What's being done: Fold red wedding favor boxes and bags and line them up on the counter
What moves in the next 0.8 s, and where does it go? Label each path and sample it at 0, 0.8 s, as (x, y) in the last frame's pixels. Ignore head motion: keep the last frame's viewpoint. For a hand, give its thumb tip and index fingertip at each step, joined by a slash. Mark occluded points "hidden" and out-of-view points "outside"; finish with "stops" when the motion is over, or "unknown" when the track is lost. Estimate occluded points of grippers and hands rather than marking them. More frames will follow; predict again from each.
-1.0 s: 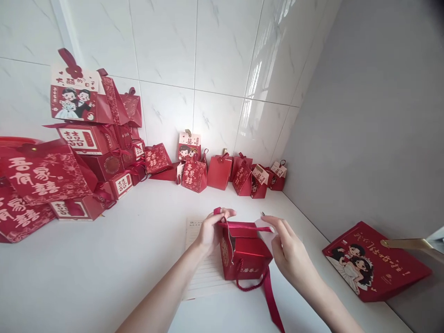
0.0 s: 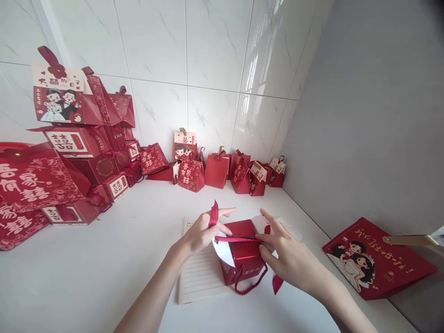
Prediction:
red gift box with ribbon and cord handles: (240, 252) (250, 253)
left hand: (218, 231)/(234, 238) (223, 241)/(242, 209)
right hand: (264, 244)/(255, 248) (281, 279)/(280, 294)

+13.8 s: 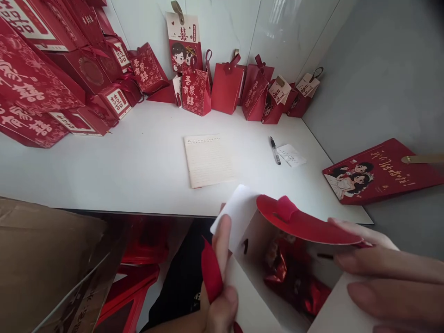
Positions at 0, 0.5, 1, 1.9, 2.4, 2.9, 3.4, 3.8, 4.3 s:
red gift box with ribbon and cord handles: hidden hidden (252, 214) (245, 189) (247, 198) (232, 203) (231, 204) (226, 206) (226, 208)

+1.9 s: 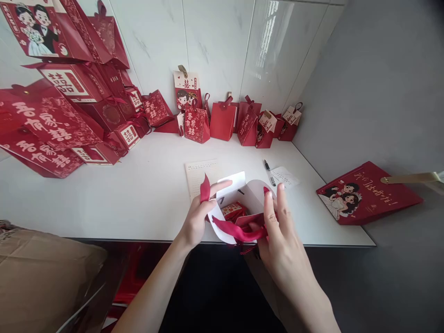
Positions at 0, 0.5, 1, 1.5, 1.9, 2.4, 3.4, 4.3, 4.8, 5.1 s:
red gift box with ribbon and cord handles: (241, 213) (244, 222) (230, 227) (230, 228) (225, 230) (225, 232) (220, 239) (218, 243) (219, 245) (214, 252)
left hand: (216, 200)/(232, 183) (217, 213)/(227, 230) (193, 192)/(210, 191) (162, 192)/(187, 203) (124, 198)/(153, 209) (163, 213)/(160, 227) (164, 172)/(159, 173) (110, 164)/(99, 155) (162, 134)/(187, 147) (191, 131)/(207, 130)
right hand: (266, 223)/(265, 193) (261, 222)/(264, 208) (257, 240)/(241, 230) (258, 225)/(251, 217) (273, 215)/(277, 229) (306, 221)/(311, 241) (344, 205)/(333, 216) (326, 206)/(318, 214) (333, 181)/(338, 186) (316, 155)/(312, 155)

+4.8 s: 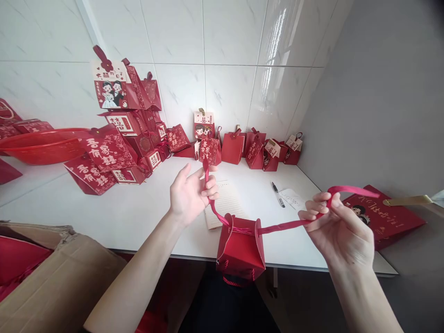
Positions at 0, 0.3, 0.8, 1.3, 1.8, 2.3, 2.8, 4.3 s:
red gift box with ribbon and cord handles: (241, 248) (239, 249) (234, 230) (246, 193) (254, 172) (256, 170) (253, 174) (275, 201)
left hand: (198, 161)/(215, 170) (218, 159)/(230, 159) (240, 142)/(245, 142) (252, 121)/(253, 128) (270, 132)/(267, 135) (278, 133)/(280, 144) (262, 126)/(263, 140) (287, 156)/(286, 157)
right hand: (328, 198)/(334, 203) (308, 178)/(307, 178) (266, 147)/(262, 155) (264, 134)/(260, 142) (267, 134)/(271, 133) (267, 139)/(272, 138) (270, 141)/(266, 138) (283, 173)/(270, 163)

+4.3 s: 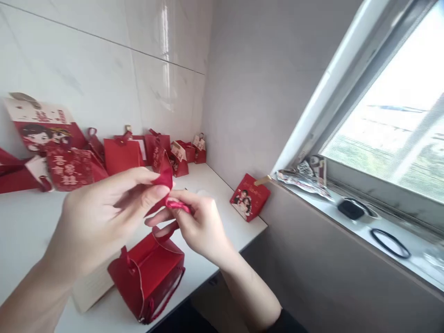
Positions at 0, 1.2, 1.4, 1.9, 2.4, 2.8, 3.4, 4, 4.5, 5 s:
red gift box with ribbon and cord handles: (148, 275) (129, 318) (139, 302) (153, 283) (149, 289) (149, 290) (140, 306) (142, 304) (141, 304) outside
left hand: (164, 187)/(164, 188) outside outside outside outside (118, 310)/(121, 327) (104, 309)/outside (107, 307)/outside (102, 314)/outside (103, 301)/outside
right hand: (169, 207)/(148, 199) (210, 203)/(212, 192) (215, 208)/(220, 193) (219, 216)/(225, 202) (205, 217)/(203, 217) (170, 251)/(188, 259) (174, 281)/(187, 281) (174, 282)/(190, 278) (174, 280)/(187, 274) (146, 291)/(150, 290)

